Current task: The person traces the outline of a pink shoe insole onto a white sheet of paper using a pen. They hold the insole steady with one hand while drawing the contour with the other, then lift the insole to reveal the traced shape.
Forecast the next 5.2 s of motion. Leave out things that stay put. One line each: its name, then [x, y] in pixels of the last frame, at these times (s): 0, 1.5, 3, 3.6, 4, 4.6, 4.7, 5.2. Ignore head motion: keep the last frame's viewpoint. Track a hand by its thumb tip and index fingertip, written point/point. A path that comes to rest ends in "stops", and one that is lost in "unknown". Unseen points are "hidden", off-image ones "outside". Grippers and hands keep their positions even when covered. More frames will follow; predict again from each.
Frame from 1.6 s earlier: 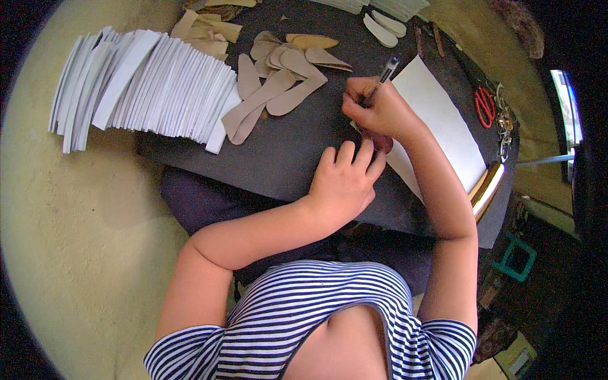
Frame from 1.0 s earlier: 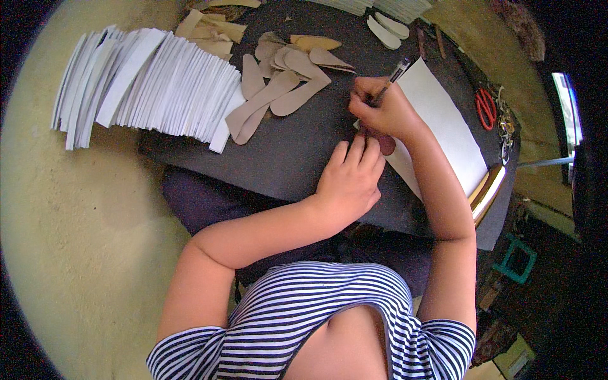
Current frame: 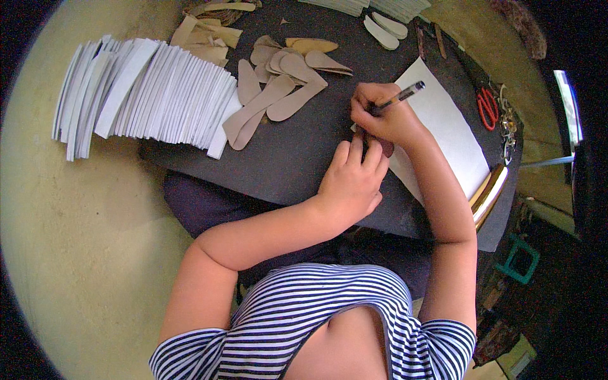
clear ballpoint pen with black end: [391, 102] [420, 123] [422, 149] [421, 157] [418, 163] [457, 158] [451, 164] [423, 178]
left hand: [373, 189]/[378, 156] [376, 184]/[378, 153] [370, 176]/[377, 152] [367, 176]/[372, 154] [366, 176]/[375, 151] [365, 175]/[380, 149] [364, 175]/[378, 151] [359, 180]/[377, 153]
right hand: [350, 110]/[367, 111] [383, 124]/[394, 128] [388, 140]/[398, 142] [387, 142]/[401, 144] [384, 147]/[397, 149] [425, 124]/[432, 136] [418, 132]/[429, 142] [394, 147]/[400, 158]

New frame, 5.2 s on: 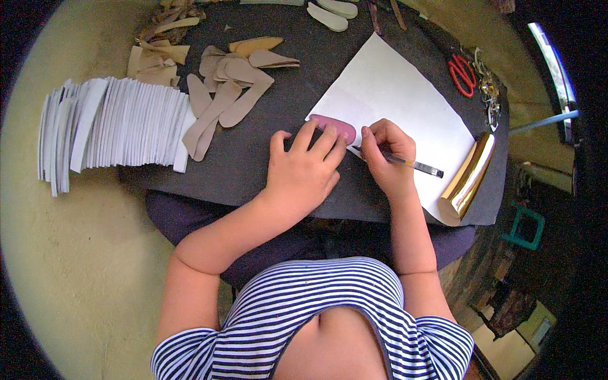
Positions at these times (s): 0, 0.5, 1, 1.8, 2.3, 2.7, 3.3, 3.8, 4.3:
clear ballpoint pen with black end: [396, 160] [393, 159] [395, 156] [389, 165] [389, 163] [389, 164] [388, 168] [386, 169] [404, 153]
right hand: [359, 132]/[368, 142] [362, 129]/[373, 144] [361, 127]/[368, 138] [353, 137]/[362, 141] [355, 135]/[364, 141] [356, 135]/[363, 140] [354, 137]/[365, 144] [350, 137]/[360, 142] [369, 127]/[373, 129]

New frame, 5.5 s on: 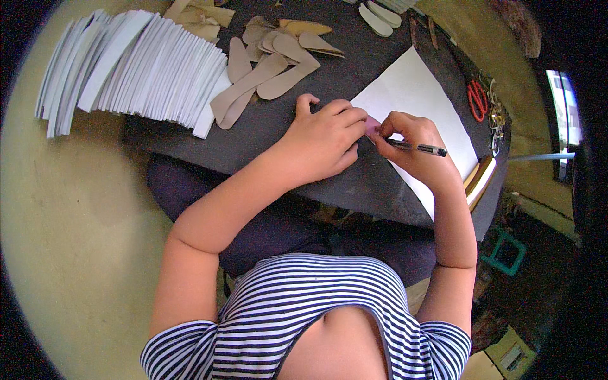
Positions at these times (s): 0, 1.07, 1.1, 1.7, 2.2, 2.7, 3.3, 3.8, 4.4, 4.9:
clear ballpoint pen with black end: [410, 146] [404, 138] [404, 138] [405, 141] [421, 150] [408, 167] [406, 174] [403, 178] [394, 170] [394, 169]
right hand: [376, 139]/[387, 134] [373, 136]/[385, 130] [373, 137]/[385, 131] [375, 136]/[386, 132] [381, 140]/[390, 138] [378, 148]/[390, 144] [377, 148]/[390, 150] [374, 148]/[389, 151] [366, 144]/[382, 144] [368, 143]/[382, 146]

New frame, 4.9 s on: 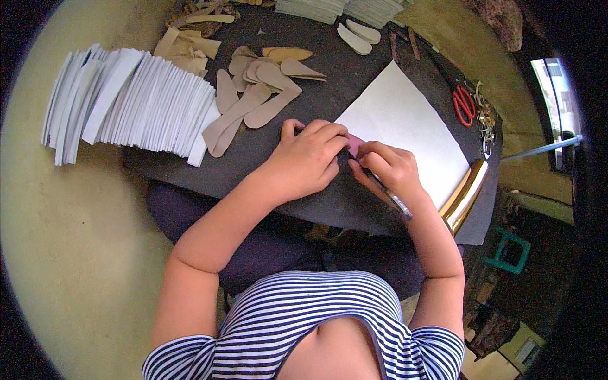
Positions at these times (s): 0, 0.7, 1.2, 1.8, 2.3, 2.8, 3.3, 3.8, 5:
clear ballpoint pen with black end: [381, 185] [376, 184] [378, 188] [371, 178] [373, 179] [371, 175] [371, 177] [377, 175] [390, 138]
left hand: [332, 163]/[343, 143] [332, 163]/[344, 140] [329, 161]/[351, 126] [330, 160]/[350, 123] unknown
right hand: [354, 162]/[367, 163] [348, 157]/[364, 159] [346, 159]/[360, 156] [342, 156]/[355, 151] [342, 156]/[357, 154] [337, 152]/[354, 151] [341, 151]/[354, 151] [343, 152]/[357, 151] [347, 136]/[356, 137]

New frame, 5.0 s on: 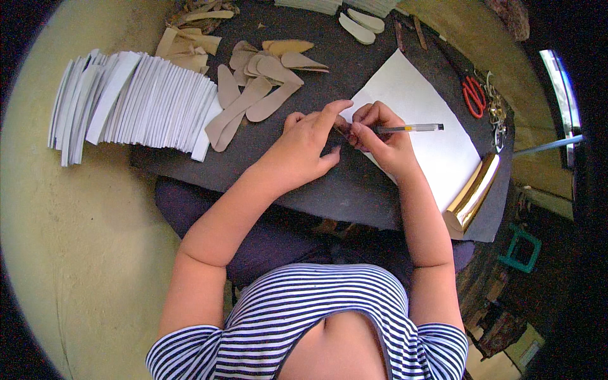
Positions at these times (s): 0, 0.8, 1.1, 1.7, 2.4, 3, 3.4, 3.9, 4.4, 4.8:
clear ballpoint pen with black end: [396, 129] [385, 132] [385, 135] [385, 143] [386, 145] [425, 130] [411, 124] [383, 118] [371, 125] [373, 125]
pink shoe insole: [349, 129] [349, 129] [349, 129] [349, 129] [349, 129] [356, 136] [352, 127] [358, 118] [348, 116] [350, 116]
left hand: [337, 153]/[346, 104] [336, 154]/[342, 101] [336, 154]/[342, 101] [338, 154]/[345, 102] [338, 152]/[345, 102] [344, 152]/[351, 117] [344, 134]/[335, 113] [345, 110]/[334, 95] [330, 115]/[329, 97] [333, 118]/[333, 100]
right hand: [352, 127]/[361, 128] [345, 126]/[355, 126] [345, 128]/[355, 125] [347, 130]/[358, 128] [350, 130]/[361, 130] [404, 95]/[389, 98] [393, 93]/[382, 96] [368, 100]/[369, 89] [356, 120]/[359, 100] [358, 121]/[359, 100]

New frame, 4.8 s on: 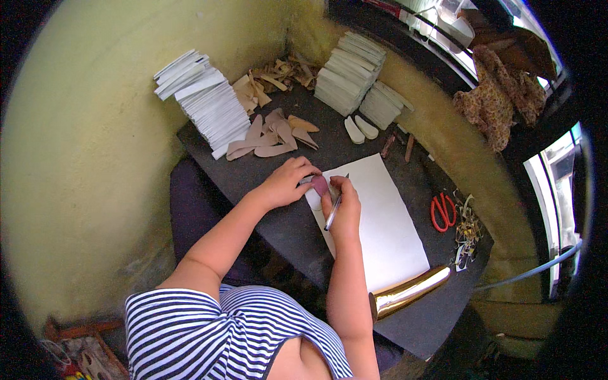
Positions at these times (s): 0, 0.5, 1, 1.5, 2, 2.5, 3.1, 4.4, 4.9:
clear ballpoint pen with black end: [336, 201] [349, 206] [345, 215] [346, 217] [346, 216] [343, 214] [349, 213] [350, 218] [339, 210]
left hand: [311, 186]/[318, 174] [313, 188]/[318, 175] [312, 192]/[318, 180] [311, 191]/[318, 180] [311, 192]/[318, 180] [312, 193]/[318, 183] [314, 194]/[324, 187] [318, 224]/[328, 205] [324, 232]/[333, 209]
right hand: [326, 194]/[334, 179] [338, 192]/[340, 182] [334, 202]/[336, 190] [334, 204]/[337, 191] [333, 205]/[337, 191] [333, 204]/[336, 190] [334, 204]/[338, 190] [342, 208]/[337, 190] [347, 207]/[341, 190]

